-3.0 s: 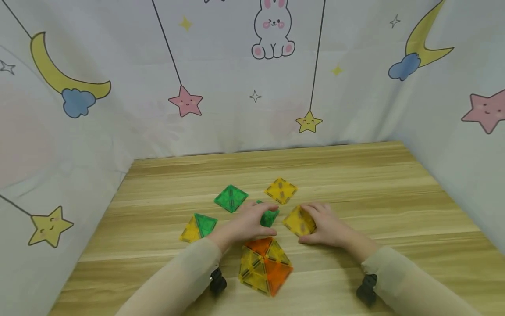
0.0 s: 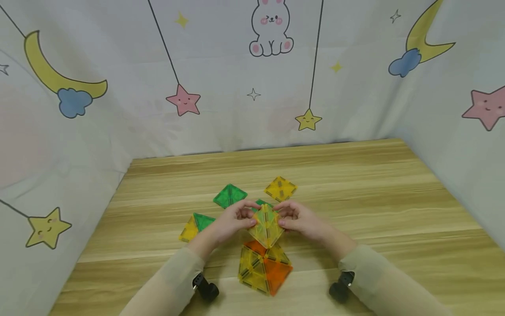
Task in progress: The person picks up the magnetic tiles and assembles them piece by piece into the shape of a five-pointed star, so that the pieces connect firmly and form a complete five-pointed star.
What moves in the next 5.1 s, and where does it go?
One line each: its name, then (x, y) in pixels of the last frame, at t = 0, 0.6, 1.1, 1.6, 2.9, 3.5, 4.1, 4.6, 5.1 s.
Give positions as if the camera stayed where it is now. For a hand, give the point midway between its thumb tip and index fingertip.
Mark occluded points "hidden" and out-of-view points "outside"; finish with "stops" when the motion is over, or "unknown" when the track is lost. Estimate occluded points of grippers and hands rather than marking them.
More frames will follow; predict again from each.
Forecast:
yellow magnetic tile pair: (267, 227) (260, 232) (259, 236) stops
left hand: (254, 212) (248, 221) (250, 227) (248, 220) (249, 211) (248, 210) (246, 208) (246, 207) (242, 194)
right hand: (271, 214) (262, 222) (262, 227) (264, 222) (264, 211) (261, 210) (260, 208) (260, 199) (264, 189)

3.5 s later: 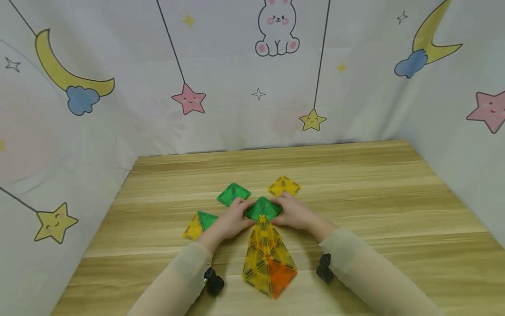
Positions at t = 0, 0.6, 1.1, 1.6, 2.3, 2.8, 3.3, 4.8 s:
green magnetic tile pair: (264, 209) (262, 208) (259, 207) (261, 197) (274, 214) (285, 231) (286, 240) (288, 250)
left hand: (252, 209) (250, 207) (250, 206) (246, 193) (263, 199) (277, 213) (282, 222) (279, 244)
right hand: (265, 210) (264, 207) (264, 198) (267, 189) (279, 199) (285, 211) (289, 225) (294, 240)

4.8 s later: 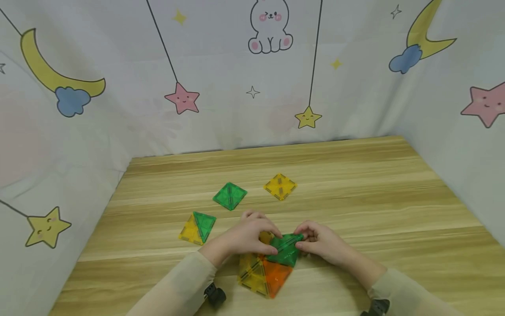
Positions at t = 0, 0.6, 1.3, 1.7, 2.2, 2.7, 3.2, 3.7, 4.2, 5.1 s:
yellow magnetic tile pair: (280, 186) (280, 186) (278, 186) (274, 200) (270, 206) (271, 206) (269, 206) (268, 207) (267, 197) (264, 200)
left hand: (275, 244) (268, 224) (259, 208) (256, 203) (258, 203) (257, 201) (259, 204) (259, 204) (251, 189) (252, 190)
right hand: (290, 239) (290, 213) (279, 196) (277, 211) (273, 212) (276, 202) (271, 204) (271, 195) (272, 186) (263, 189)

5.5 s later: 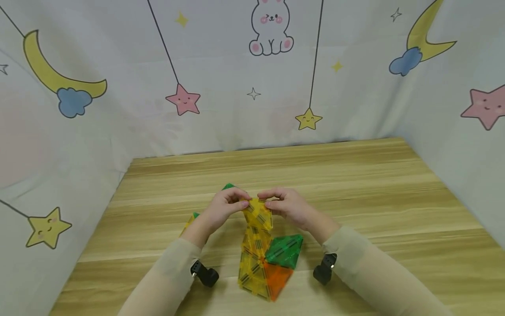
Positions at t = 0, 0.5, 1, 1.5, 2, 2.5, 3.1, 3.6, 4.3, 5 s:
yellow magnetic tile pair: (256, 241) (256, 241) (261, 236) (262, 235) (265, 228) (268, 228) (272, 227) (277, 225) stops
yellow magnetic tile pair: (259, 215) (248, 227) (243, 235) (241, 236) (239, 237) (242, 237) (245, 229) (250, 221) stops
green magnetic tile pair: (228, 187) (228, 187) (228, 187) (228, 187) (228, 187) (228, 187) (228, 187) (228, 187) (228, 195) (252, 189)
orange and yellow pentagon tile base: (264, 270) (264, 270) (264, 270) (261, 267) (256, 260) (257, 259) (258, 255) (259, 249) stops
left hand: (246, 200) (235, 211) (231, 218) (228, 219) (226, 223) (233, 223) (233, 216) (221, 209) (220, 194) (243, 190)
right hand: (258, 199) (252, 211) (249, 215) (251, 216) (259, 210) (264, 211) (271, 210) (279, 209) (279, 194) (268, 190)

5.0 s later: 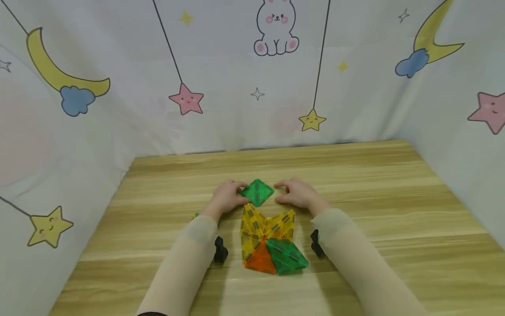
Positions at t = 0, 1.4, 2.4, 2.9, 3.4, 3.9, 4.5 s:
green magnetic tile pair: (257, 192) (262, 184) (256, 210) (249, 225) (240, 232) (240, 232) (240, 228)
left hand: (246, 191) (245, 179) (244, 199) (236, 215) (223, 225) (224, 226) (226, 220)
right hand: (270, 191) (267, 175) (259, 193) (256, 208) (263, 217) (245, 214) (245, 218)

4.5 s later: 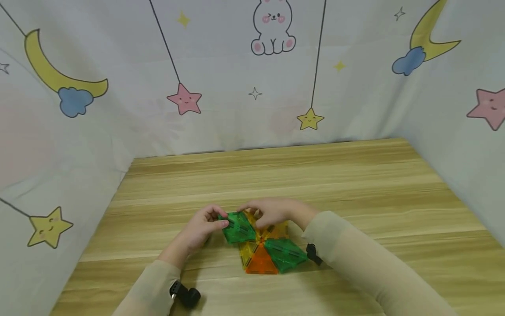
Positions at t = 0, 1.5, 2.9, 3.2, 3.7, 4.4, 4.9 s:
yellow magnetic tile pair: (277, 231) (288, 233) (298, 230) (306, 229) (315, 227) stops
green magnetic tile pair: (286, 255) (279, 261) (293, 259) (301, 257) (313, 254) stops
yellow magnetic tile pair: (252, 218) (264, 219) (272, 218) (278, 217) (287, 215) (292, 216) (292, 216)
green magnetic tile pair: (238, 227) (242, 239) (254, 239) (263, 239) (272, 237) stops
orange and yellow pentagon tile base: (260, 250) (259, 249) (270, 249) (279, 248) (291, 245) stops
left hand: (224, 219) (227, 230) (239, 230) (246, 229) (256, 228) (238, 219) (198, 224)
right hand: (243, 217) (259, 206) (266, 203) (273, 202) (281, 199) (284, 194) (268, 197)

